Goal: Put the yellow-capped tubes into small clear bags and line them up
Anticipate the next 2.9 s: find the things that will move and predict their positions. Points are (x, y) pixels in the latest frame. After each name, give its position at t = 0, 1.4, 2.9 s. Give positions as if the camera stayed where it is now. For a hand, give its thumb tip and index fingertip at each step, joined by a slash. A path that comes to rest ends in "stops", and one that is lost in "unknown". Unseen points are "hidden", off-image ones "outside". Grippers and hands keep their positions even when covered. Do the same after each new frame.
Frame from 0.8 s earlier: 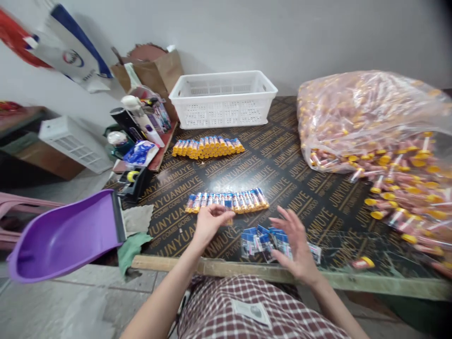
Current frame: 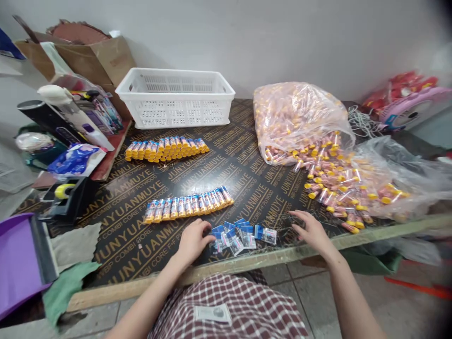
pink tube with yellow cap: hidden (224, 224) (230, 238)
small clear bag with blue header: hidden (212, 219) (228, 235)
left hand: (210, 232)/(207, 228) (206, 211)/(208, 215) (236, 232)/(234, 235)
right hand: (293, 223)/(287, 213) (232, 233)/(231, 223) (235, 250)/(233, 215)

